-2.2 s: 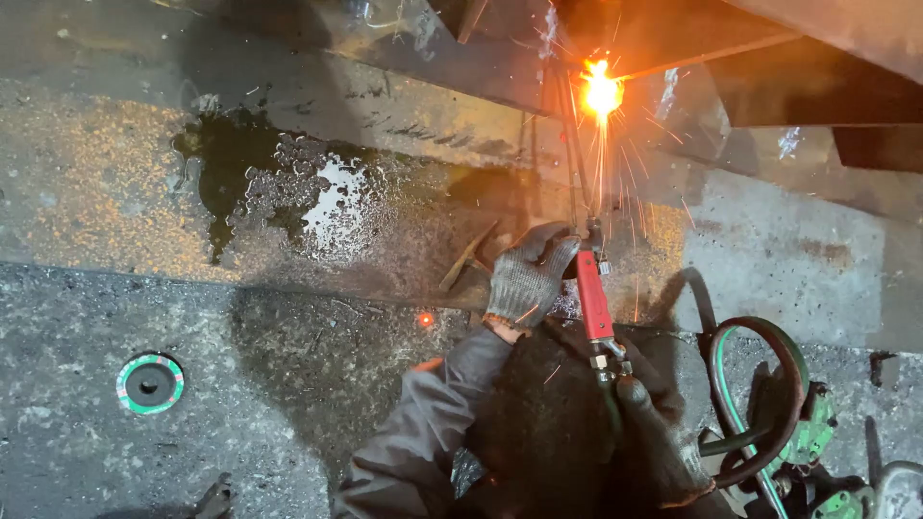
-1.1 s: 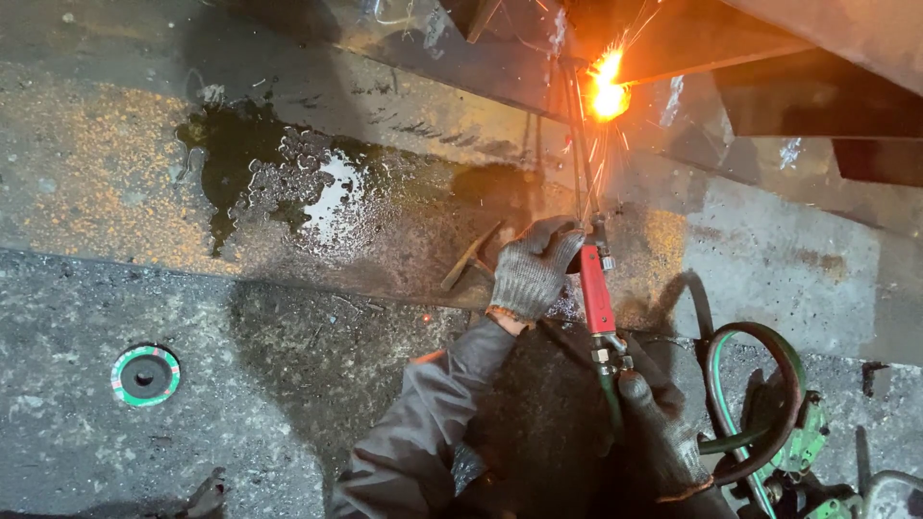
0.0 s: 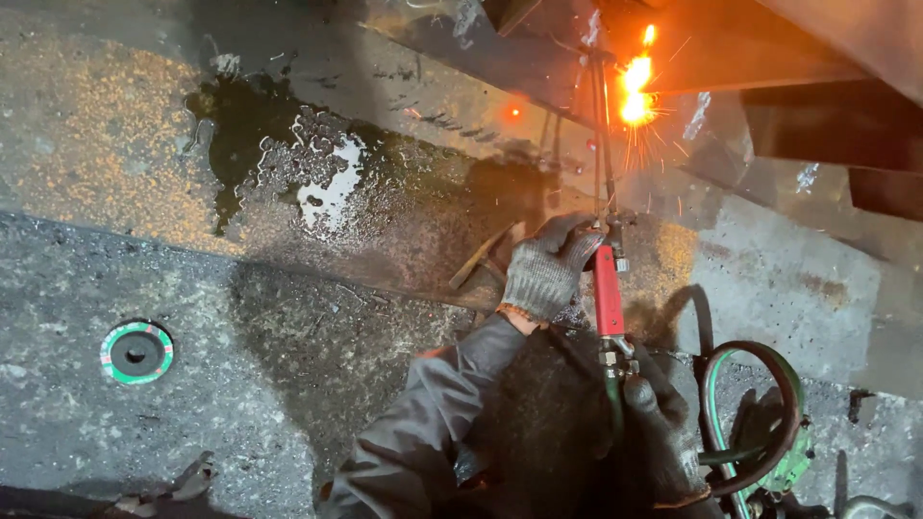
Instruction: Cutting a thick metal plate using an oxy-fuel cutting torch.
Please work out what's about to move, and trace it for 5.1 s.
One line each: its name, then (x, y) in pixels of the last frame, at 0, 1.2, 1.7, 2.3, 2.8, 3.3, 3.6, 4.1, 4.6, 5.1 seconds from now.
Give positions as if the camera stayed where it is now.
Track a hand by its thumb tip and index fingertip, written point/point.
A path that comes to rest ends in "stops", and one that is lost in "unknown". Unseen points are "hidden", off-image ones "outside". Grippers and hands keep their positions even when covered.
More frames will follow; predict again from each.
red-handled cutting torch: (607, 277) hidden hidden (820, 259) (777, 135) (723, 165) (722, 163) (714, 180) (713, 168) (713, 166)
left hand: (595, 237)/(587, 219) (720, 192)/(736, 158) (710, 193)/(703, 220) (830, 96)/(796, 64) (818, 37)/(794, 20) (703, 95)/(697, 102) (702, 106)/(692, 114) (689, 126)/(673, 135) (685, 128)/(670, 134) (694, 112)/(677, 123)

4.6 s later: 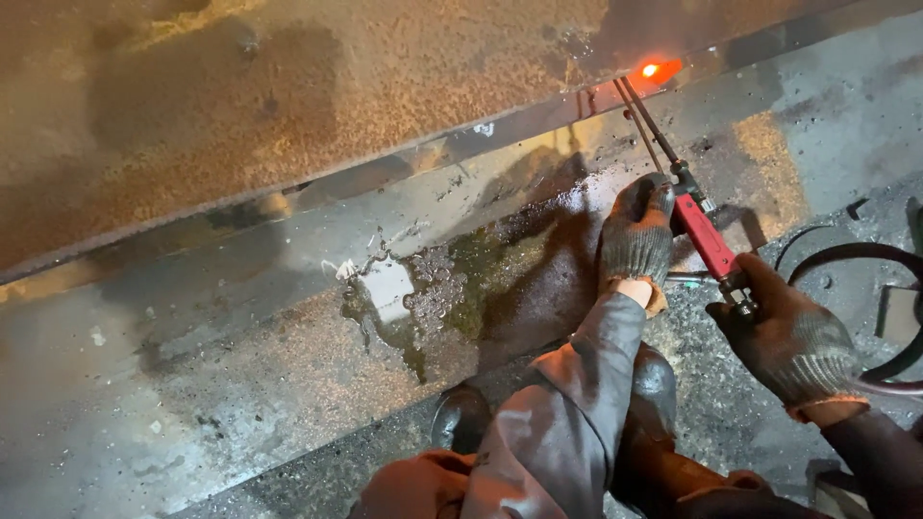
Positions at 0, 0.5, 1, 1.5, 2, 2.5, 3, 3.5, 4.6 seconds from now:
red-handled cutting torch: (698, 228) (697, 227) (694, 231) (690, 231) (680, 230) (681, 234) stops
left hand: (667, 190)/(661, 180) (666, 190)/(660, 182) (663, 191)/(661, 183) (660, 192)/(656, 183) (648, 191)/(648, 186) (649, 198)/(645, 190) stops
right hand: (707, 308)/(728, 273) (703, 314)/(726, 275) (699, 311)/(723, 264) (693, 313)/(719, 266) (686, 312)/(710, 266) (688, 314)/(714, 267) (692, 316)/(718, 268) stops

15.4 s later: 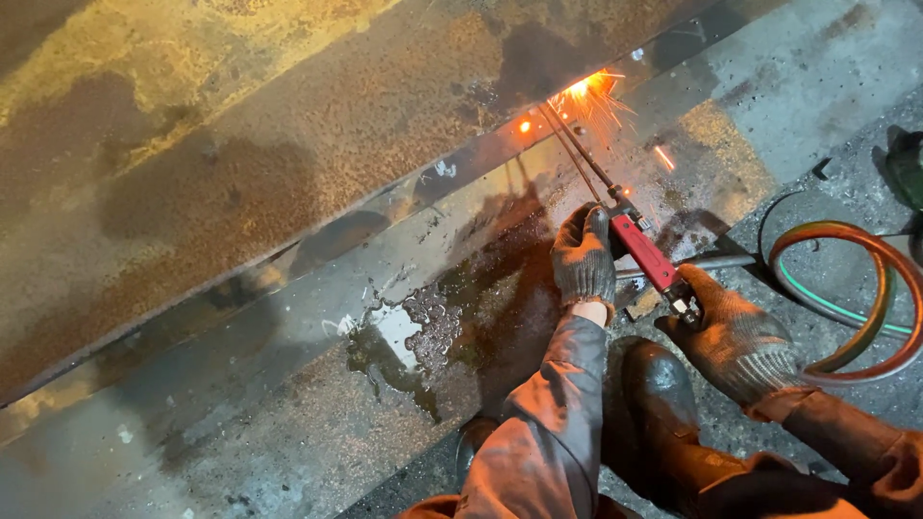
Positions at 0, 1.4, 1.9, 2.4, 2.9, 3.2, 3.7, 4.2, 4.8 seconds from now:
left hand: (596, 213)/(598, 208) (592, 212)/(594, 208) (589, 216)/(587, 227) (591, 211)/(595, 206) stops

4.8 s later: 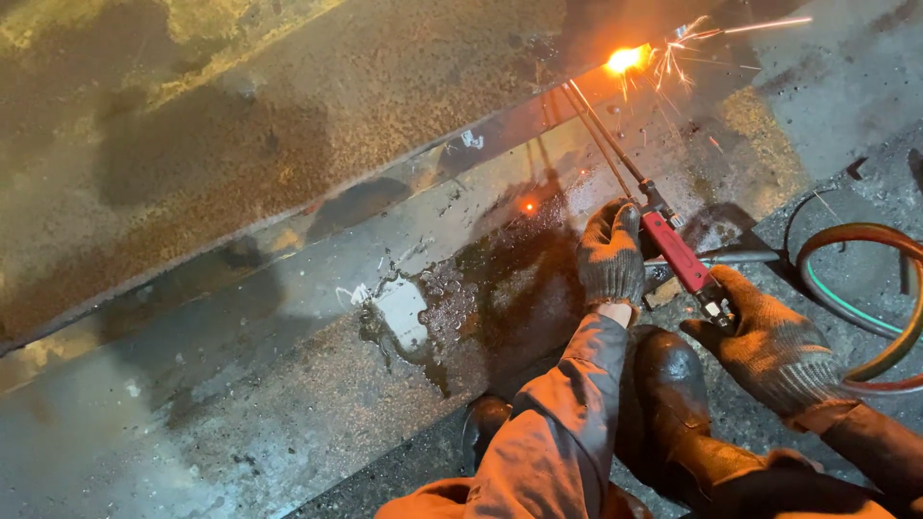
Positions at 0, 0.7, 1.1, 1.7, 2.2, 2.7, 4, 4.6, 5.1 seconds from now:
red-handled cutting torch: (669, 244) (666, 241) (661, 241) (661, 241) (665, 243) (663, 244) (647, 240) (639, 226) (651, 213)
left hand: (626, 210)/(626, 205) (626, 206)/(625, 201) (623, 208)/(623, 203) (623, 209)/(622, 204) (627, 208)/(626, 202) (627, 214)/(623, 206) (608, 209)/(604, 198) (604, 196)/(591, 185) (626, 194)/(610, 172)
right hand: (685, 326)/(707, 276) (682, 323)/(705, 271) (680, 322)/(703, 270) (675, 321)/(699, 270) (680, 323)/(701, 273) (679, 325)/(704, 277) (665, 321)/(689, 270) (650, 309)/(675, 258) (696, 248)/(683, 247)

